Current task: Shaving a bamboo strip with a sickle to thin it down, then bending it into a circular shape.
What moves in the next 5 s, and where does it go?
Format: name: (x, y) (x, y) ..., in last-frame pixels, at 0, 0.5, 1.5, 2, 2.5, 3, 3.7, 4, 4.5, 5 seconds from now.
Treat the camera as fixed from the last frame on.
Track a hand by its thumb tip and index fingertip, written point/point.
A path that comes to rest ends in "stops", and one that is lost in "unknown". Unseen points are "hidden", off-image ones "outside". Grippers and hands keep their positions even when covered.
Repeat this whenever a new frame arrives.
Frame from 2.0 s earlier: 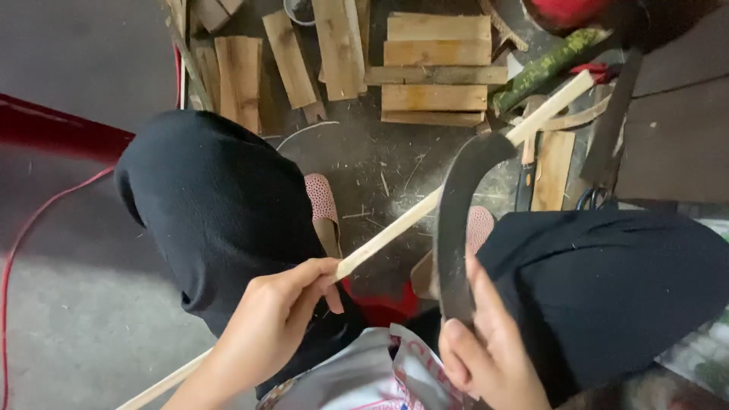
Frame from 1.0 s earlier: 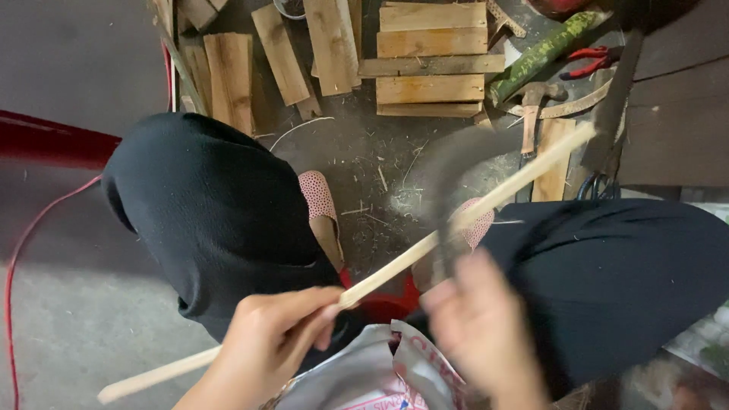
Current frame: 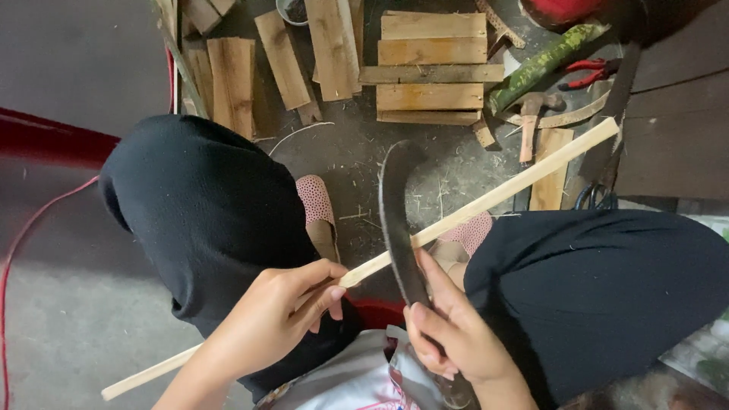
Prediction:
long pale bamboo strip: (358, 274) (393, 263) (400, 254) (390, 272) (343, 273) (390, 269) (406, 277) (420, 269) (425, 287) (406, 261)
curved metal sickle: (402, 257) (410, 259) (378, 266) (355, 282) (407, 260) (350, 278) (370, 271) (379, 262) (356, 282) (379, 268)
left hand: (343, 292)/(351, 294) (385, 271)/(391, 282) (363, 279)/(370, 286) (343, 300)/(347, 299) (322, 296)/(337, 282) (340, 309)/(349, 302) (356, 308)/(370, 305) (374, 298)/(380, 306) (360, 323)/(369, 321) (358, 303)/(371, 309)
right hand: (413, 306)/(402, 242) (424, 308)/(410, 242) (393, 331)/(395, 263) (377, 359)/(388, 280) (414, 345)/(425, 269) (371, 358)/(385, 276) (390, 342)/(395, 257) (394, 333)/(397, 254) (381, 358)/(397, 275) (404, 347)/(409, 261)

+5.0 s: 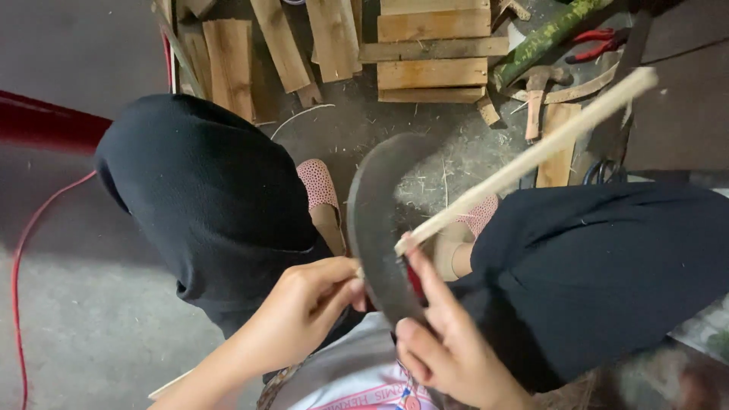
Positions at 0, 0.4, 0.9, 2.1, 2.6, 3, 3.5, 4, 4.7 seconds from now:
long pale bamboo strip: (404, 245) (417, 273) (420, 293) (408, 237) (405, 249) (408, 253) (397, 256) (408, 255) (417, 275)
curved metal sickle: (376, 253) (350, 265) (344, 279) (379, 242) (365, 246) (366, 247) (366, 251) (357, 250) (344, 267)
left hand: (355, 289)/(369, 295) (352, 319)/(356, 319) (358, 341)/(376, 330) (366, 275)/(376, 271) (370, 279)/(368, 282) (371, 283)/(374, 289) (368, 282)/(369, 287) (365, 288)/(366, 298) (344, 310)/(353, 309)
right hand: (403, 332)/(407, 245) (381, 347)/(398, 248) (393, 369)/(410, 259) (395, 311)/(396, 237) (387, 320)/(399, 232) (390, 321)/(400, 233) (393, 317)/(398, 242) (394, 327)/(396, 247) (390, 356)/(385, 278)

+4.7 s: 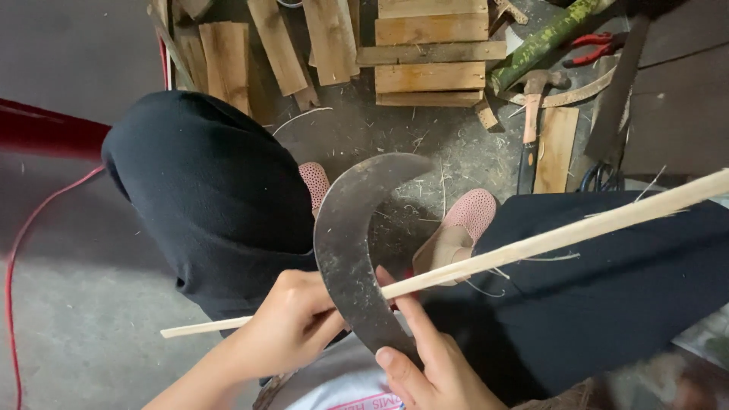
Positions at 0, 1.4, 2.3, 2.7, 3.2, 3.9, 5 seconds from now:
long pale bamboo strip: (419, 282) (401, 245) (407, 224) (408, 258) (411, 265) (336, 306) (400, 251)
curved metal sickle: (346, 273) (363, 245) (388, 253) (369, 254) (369, 256) (585, 208) (373, 253)
left hand: (346, 317)/(355, 316) (366, 279)/(364, 283) (370, 270)/(383, 260) (370, 286)/(374, 297) (374, 295)/(374, 299) (317, 326)/(329, 341) (370, 283)/(378, 286)
right hand: (391, 363)/(387, 284) (385, 322)/(397, 236) (412, 340)/(410, 254) (390, 335)/(412, 242) (389, 341)/(404, 252) (557, 257)/(575, 200) (397, 332)/(401, 255)

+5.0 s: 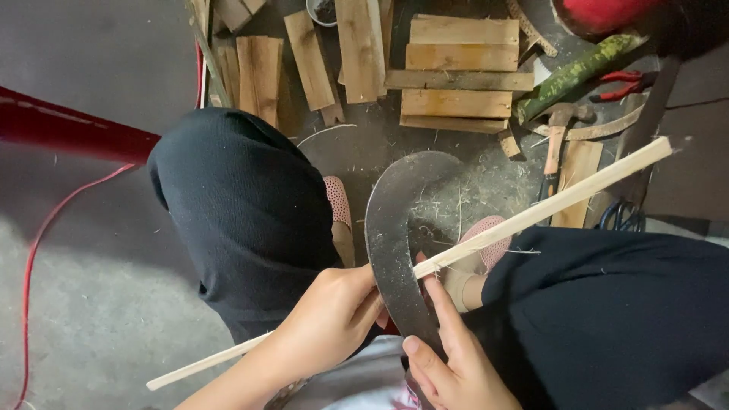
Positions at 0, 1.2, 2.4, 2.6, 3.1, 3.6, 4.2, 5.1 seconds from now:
long pale bamboo strip: (421, 269) (441, 278) (411, 271) (437, 263) (440, 258) (428, 280) (412, 297) (403, 274)
curved metal sickle: (392, 268) (411, 252) (403, 261) (407, 260) (416, 257) (393, 273) (373, 290) (369, 275)
left hand: (389, 298)/(396, 301) (402, 302)/(410, 299) (398, 293)/(401, 300) (402, 299)/(408, 298) (412, 278)/(419, 277) (395, 315)/(404, 308) (371, 336)/(378, 331) (378, 312)/(379, 313)
right hand: (411, 349)/(419, 272) (421, 330)/(436, 251) (430, 339)/(436, 271) (437, 338)/(433, 267) (439, 327)/(437, 261) (414, 353)/(428, 282) (403, 369)/(416, 287) (399, 366)/(408, 286)

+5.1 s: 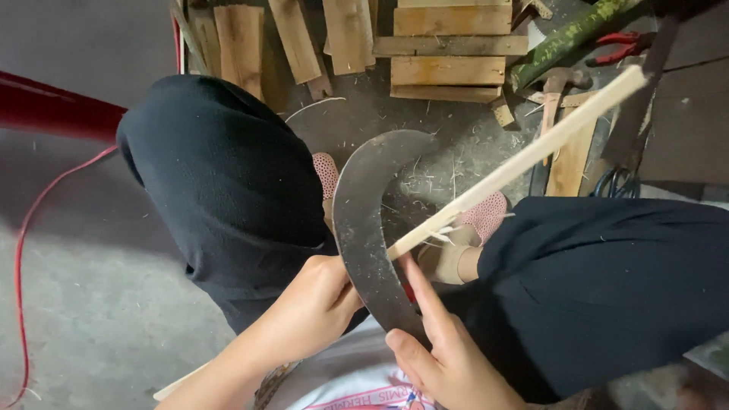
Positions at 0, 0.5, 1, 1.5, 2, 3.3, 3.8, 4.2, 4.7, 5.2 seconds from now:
long pale bamboo strip: (396, 249) (348, 294) (386, 244) (411, 245) (414, 272) (411, 271) (368, 303) (355, 247) (400, 249) (395, 253)
curved metal sickle: (362, 253) (620, 198) (389, 252) (382, 240) (373, 263) (367, 269) (447, 220) (501, 219) (380, 247) (423, 229)
left hand: (372, 288)/(373, 290) (337, 312)/(337, 327) (372, 269)/(385, 270) (375, 272)/(383, 288) (378, 298)/(406, 282) (373, 304)/(393, 289) (351, 321)/(366, 323) (345, 262)/(365, 267) (382, 274)/(386, 287) (383, 263)/(388, 285)
right hand: (395, 341)/(402, 262) (591, 265)/(604, 199) (410, 346)/(411, 256) (407, 324)/(408, 253) (403, 354)/(406, 277) (405, 354)/(399, 283) (463, 318)/(465, 309) (487, 304)/(475, 278) (407, 328)/(406, 259) (434, 300)/(440, 232)

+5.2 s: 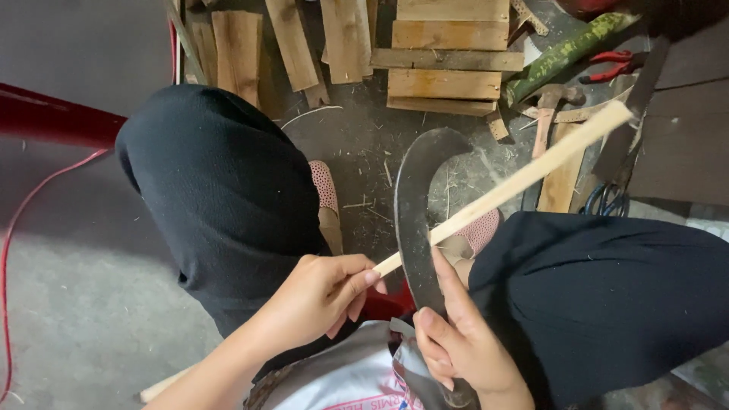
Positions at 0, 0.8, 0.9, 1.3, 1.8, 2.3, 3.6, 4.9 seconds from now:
long pale bamboo strip: (385, 266) (344, 268) (347, 262) (364, 268) (387, 260) (332, 282) (393, 279) (333, 279)
curved metal sickle: (413, 241) (592, 211) (526, 223) (387, 251) (387, 248) (616, 230) (361, 265) (579, 202)
left hand: (373, 276)/(378, 298) (328, 282)/(337, 288) (336, 274)/(345, 284) (350, 277)/(355, 297) (381, 272)/(391, 279) (320, 297)/(327, 302) (358, 302)/(351, 312) (334, 289)/(351, 286)
right hand: (423, 313)/(430, 244) (566, 263)/(572, 208) (507, 295)/(513, 223) (404, 330)/(410, 257) (401, 328)/(412, 256) (582, 273)/(602, 219) (392, 356)/(399, 265) (557, 263)/(558, 246)

